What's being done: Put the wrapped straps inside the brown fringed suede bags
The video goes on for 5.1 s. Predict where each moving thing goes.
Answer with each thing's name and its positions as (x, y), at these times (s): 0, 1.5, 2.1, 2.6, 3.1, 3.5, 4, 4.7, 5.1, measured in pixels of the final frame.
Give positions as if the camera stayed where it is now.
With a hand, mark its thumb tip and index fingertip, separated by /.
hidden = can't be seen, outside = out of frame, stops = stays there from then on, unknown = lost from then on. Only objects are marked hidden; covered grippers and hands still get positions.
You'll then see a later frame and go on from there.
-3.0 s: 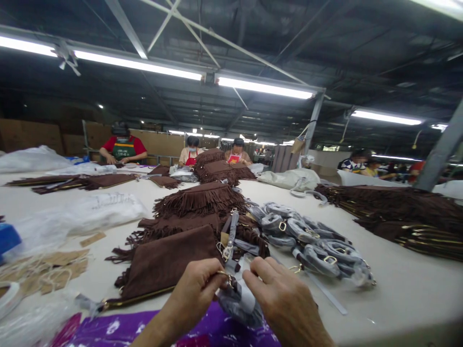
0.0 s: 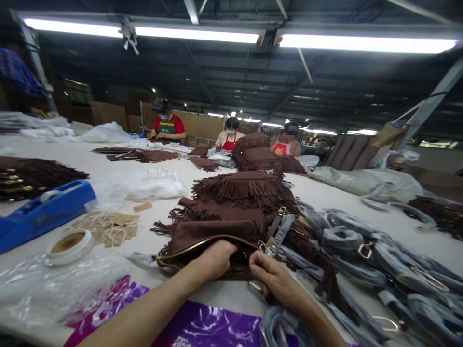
left hand: (232, 258)/(245, 258) (237, 256)/(246, 248) (237, 256)/(250, 246) (239, 252)/(250, 253) (239, 249)/(249, 249) (227, 264)/(240, 262) (245, 262)/(247, 266) (250, 262)/(246, 266) (249, 263)/(248, 272)
right hand: (249, 266)/(254, 272) (254, 261)/(252, 267) (256, 262)/(251, 267) (255, 261)/(249, 263) (253, 261)/(250, 266) (260, 264)/(253, 260) (272, 268)/(264, 251) (259, 261)/(256, 260) (257, 261)/(257, 265)

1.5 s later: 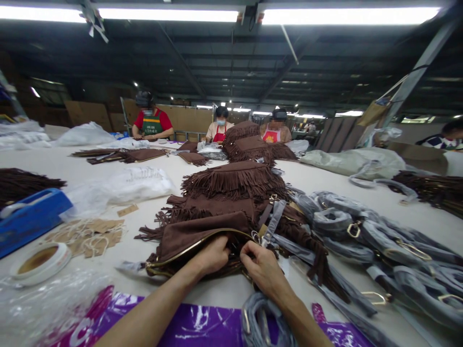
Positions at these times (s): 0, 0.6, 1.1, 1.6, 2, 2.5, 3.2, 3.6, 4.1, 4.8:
brown fringed suede bag: (203, 241) (202, 240) (203, 240) (202, 241) (195, 243) (191, 245) (189, 243) stops
left hand: (228, 251)/(238, 241) (229, 250)/(241, 239) (230, 246)/(241, 246) (230, 244)/(239, 243) (217, 261)/(231, 257) (232, 259)/(235, 262) (238, 257)/(235, 261) (238, 258)/(237, 267) (240, 258)/(238, 267) (238, 256)/(235, 263)
right hand: (244, 255)/(243, 261) (247, 255)/(242, 260) (246, 254)/(241, 256) (244, 254)/(241, 259) (248, 258)/(241, 254) (258, 263)/(252, 245) (246, 256)/(245, 254) (244, 257)/(246, 259) stops

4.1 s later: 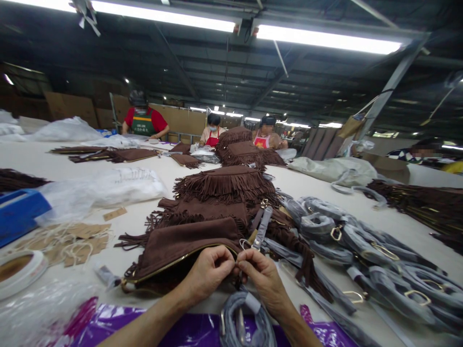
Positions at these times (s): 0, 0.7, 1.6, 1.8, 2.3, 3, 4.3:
brown fringed suede bag: (187, 248) (187, 247) (202, 251) (212, 251) (195, 262) (196, 264) (188, 259)
coiled strap in gray wrapping: (246, 321) (246, 321) (207, 291) (201, 286) hidden hidden hidden
left hand: (234, 263)/(232, 272) (233, 260)/(229, 268) (166, 255)/(174, 259) (180, 248)/(186, 255) (116, 283)/(137, 272) (131, 283)/(140, 281) (178, 285)/(198, 261)

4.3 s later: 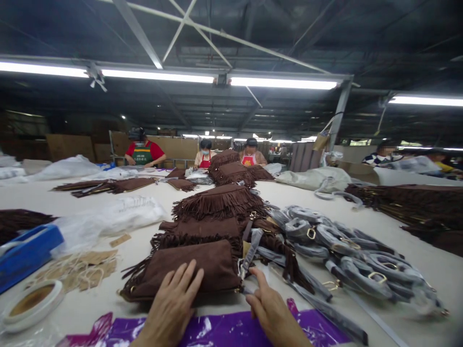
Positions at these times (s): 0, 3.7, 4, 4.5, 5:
brown fringed suede bag: (203, 231) (204, 267) (201, 269) (193, 262) (198, 264)
left hand: (183, 294)/(198, 270) (206, 243)/(209, 244) (226, 301)/(227, 289) (228, 304)/(229, 306) (246, 310)/(243, 308)
right hand: (252, 295)/(247, 274) (308, 306)/(298, 302) (263, 308)/(256, 290) (250, 284)/(238, 281) (248, 281)/(237, 275)

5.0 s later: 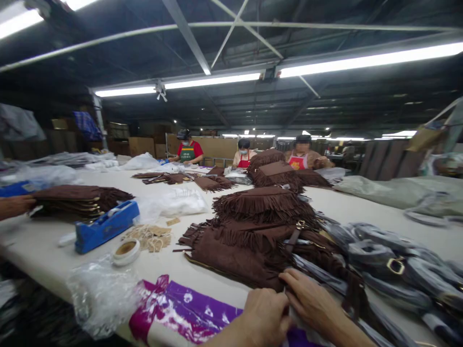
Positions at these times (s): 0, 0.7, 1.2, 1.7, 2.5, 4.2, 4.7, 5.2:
brown fringed suede bag: (235, 256) (251, 258) (248, 258) stops
white tape roll: (126, 252) (126, 252) (126, 252) (126, 252) (133, 237) (143, 237) stops
crumpled clear plastic bag: (105, 294) (105, 294) (96, 285) (135, 268) (133, 270) (142, 258) stops
left hand: (287, 318)/(283, 316) (190, 259)/(195, 250) (128, 304)/(144, 280) (161, 272)/(168, 249) (148, 287)/(157, 265) (167, 262)/(180, 253) (222, 285)/(231, 294) unknown

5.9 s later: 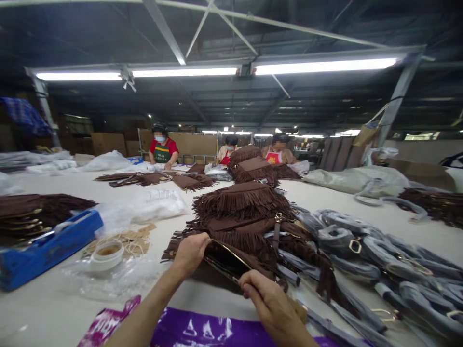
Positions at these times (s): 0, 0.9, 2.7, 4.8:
brown fringed suede bag: (228, 260) (225, 261) (218, 268) (226, 240)
left hand: (208, 240)/(207, 250) (239, 281)/(242, 284) unknown
right hand: (245, 285)/(244, 296) (249, 250)/(255, 259) (269, 268)/(267, 273) (248, 262)/(247, 259)

